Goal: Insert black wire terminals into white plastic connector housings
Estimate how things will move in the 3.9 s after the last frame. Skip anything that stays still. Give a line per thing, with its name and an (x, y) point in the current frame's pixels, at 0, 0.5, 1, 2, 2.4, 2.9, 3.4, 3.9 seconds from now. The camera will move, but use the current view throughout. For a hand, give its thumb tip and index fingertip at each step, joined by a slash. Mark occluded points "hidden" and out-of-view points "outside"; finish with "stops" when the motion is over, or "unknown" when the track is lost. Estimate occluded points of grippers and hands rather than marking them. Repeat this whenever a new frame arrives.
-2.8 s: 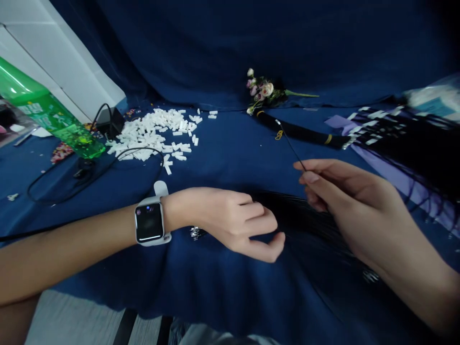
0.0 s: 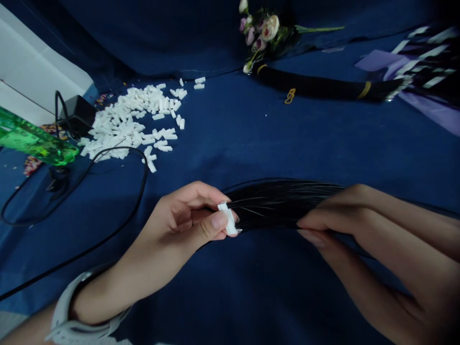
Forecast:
white plastic connector housing: (229, 219) (230, 223) (232, 231) (241, 238) (238, 234) (240, 237) (241, 241) (218, 210)
black wire with metal terminal: (284, 229) (279, 227) (273, 238) (271, 246) (272, 244) (269, 246) (263, 255) (346, 240)
left hand: (236, 210)/(234, 207) (242, 212)/(238, 212) (242, 220)/(238, 220) (249, 225)/(247, 224) (246, 222)/(247, 222) (248, 225)/(246, 224) (248, 229)/(246, 228) (226, 203)/(218, 204)

